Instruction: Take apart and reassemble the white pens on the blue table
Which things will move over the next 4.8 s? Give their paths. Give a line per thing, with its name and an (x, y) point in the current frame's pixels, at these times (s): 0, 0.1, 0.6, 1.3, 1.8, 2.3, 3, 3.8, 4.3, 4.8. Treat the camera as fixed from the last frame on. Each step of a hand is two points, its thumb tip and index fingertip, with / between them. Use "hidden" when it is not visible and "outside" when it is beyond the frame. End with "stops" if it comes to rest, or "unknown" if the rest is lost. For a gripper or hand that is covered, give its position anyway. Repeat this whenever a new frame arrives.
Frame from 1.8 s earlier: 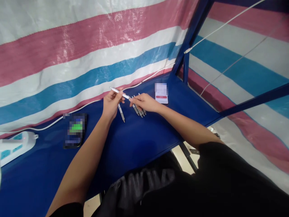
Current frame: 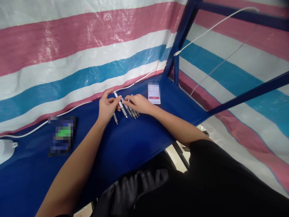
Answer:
white pen with gray grip: (121, 104) (121, 105) (120, 106) (122, 107) (121, 109) (120, 110) (121, 111) (124, 110) stops
white pen with gray grip: (114, 116) (114, 116) (114, 116) (114, 116) (114, 116) (114, 116) (113, 116) (114, 113) (116, 101) (118, 100)
left hand: (123, 96)/(116, 90) (124, 97)/(118, 92) (123, 96)/(116, 92) (122, 100)/(116, 93) (119, 100)/(117, 96) (121, 105)/(118, 96) (113, 105)/(109, 100) (113, 102)/(113, 98) (111, 91)/(108, 92) (114, 91)/(115, 96)
right hand: (122, 102)/(125, 105) (122, 102)/(124, 103) (122, 105)/(120, 96) (122, 105)/(117, 97) (122, 106)/(118, 100) (124, 101)/(124, 103) (121, 113)/(118, 111) (121, 114)/(125, 115) (120, 103)/(126, 107) (124, 101)/(130, 105)

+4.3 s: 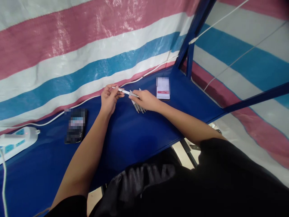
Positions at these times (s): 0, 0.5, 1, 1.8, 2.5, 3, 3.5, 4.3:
white pen with gray grip: (126, 92) (128, 91) (130, 91) (129, 88) (136, 86) (132, 90) stops
left hand: (119, 84)/(116, 86) (122, 84)/(124, 89) (121, 83)/(122, 92) (119, 84)/(120, 90) (132, 92)/(131, 92) (131, 92)/(132, 94) stops
right hand: (128, 97)/(134, 101) (132, 95)/(138, 99) (134, 91)/(137, 90) (134, 89)/(139, 88) (141, 73)/(143, 78) (147, 66)/(147, 69) (149, 64)/(151, 68) (147, 68)/(149, 71)

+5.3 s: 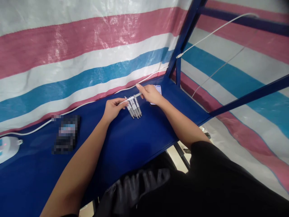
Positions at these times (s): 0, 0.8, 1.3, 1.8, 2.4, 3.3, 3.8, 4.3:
white pen with gray grip: (131, 98) (130, 101) (121, 98) (119, 103) (120, 105) (122, 105) (121, 104) (124, 107)
left hand: (129, 102)/(127, 101) (128, 104)/(127, 102) (123, 94)/(117, 89) (122, 96)/(115, 91) (123, 97)/(116, 93) (121, 97)/(117, 93) (123, 97)/(116, 92) (124, 98)/(120, 95)
right hand: (133, 84)/(140, 96) (133, 97)/(138, 103) (121, 107)/(126, 113) (124, 103)/(131, 109) (125, 103)/(131, 108) (119, 102)/(122, 107) (73, 121)/(76, 118) (115, 100)/(114, 103)

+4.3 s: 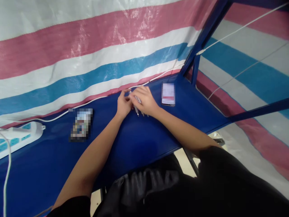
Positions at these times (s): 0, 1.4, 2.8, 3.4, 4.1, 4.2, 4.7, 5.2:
white pen with gray grip: (135, 104) (132, 104) (135, 106) (137, 111) stops
white pen with gray grip: (151, 106) (151, 106) (150, 105) (149, 99) (144, 94) (142, 93) (139, 98) (136, 100)
left hand: (136, 95)/(132, 92) (131, 94)/(128, 91) (132, 97)/(131, 95) (133, 99)/(134, 96) (130, 91)/(128, 86) (132, 91)/(129, 87) (131, 89)/(130, 93) (136, 96)/(135, 98)
right hand: (128, 97)/(126, 99) (148, 101)/(150, 101) (148, 104)/(150, 105) (146, 100)/(148, 99) (142, 91)/(142, 93) (141, 89)/(142, 93) (138, 93)/(148, 98) (142, 93)/(155, 100)

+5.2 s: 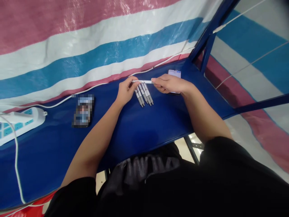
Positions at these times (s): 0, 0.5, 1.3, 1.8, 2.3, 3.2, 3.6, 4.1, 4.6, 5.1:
white pen with gray grip: (144, 81) (152, 84) (152, 80) (152, 80) (146, 81) (146, 80) (146, 80) (146, 81) (150, 79) (150, 82)
left hand: (140, 81)/(138, 84) (143, 84)/(139, 92) (142, 82)/(139, 91) (142, 81)/(139, 89) (143, 86)/(141, 87) (141, 84)/(140, 86) (141, 84)/(141, 86) (142, 85)/(141, 87) (143, 84)/(142, 89) (142, 83)/(141, 85)
right hand: (147, 78)/(160, 86) (151, 84)/(161, 88) (154, 79)/(162, 82) (153, 70)/(159, 73) (161, 60)/(162, 60) (170, 58)/(174, 60) (172, 56)/(178, 60) (162, 65)/(168, 65) (157, 75)/(161, 74) (157, 76)/(163, 81)

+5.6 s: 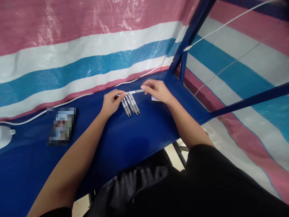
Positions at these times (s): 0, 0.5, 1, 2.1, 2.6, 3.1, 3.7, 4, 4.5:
white pen with gray grip: (125, 107) (125, 107) (125, 107) (125, 107) (125, 107) (125, 107) (120, 115) (122, 116) (116, 117)
white pen with gray grip: (134, 92) (131, 92) (129, 93) (139, 97) (138, 97) (137, 99) stops
left hand: (125, 92)/(125, 94) (125, 91)/(125, 94) (125, 83)/(124, 82) (131, 99)/(130, 94) (132, 99)/(132, 95) (130, 99)/(131, 98) (132, 101)/(131, 98) (131, 101)/(131, 96) (128, 98)/(127, 95)
right hand: (138, 89)/(143, 92) (137, 89)/(145, 95) (134, 103)/(138, 107) (136, 97)/(131, 84) (135, 97)/(131, 84) (134, 96)/(130, 85) stops

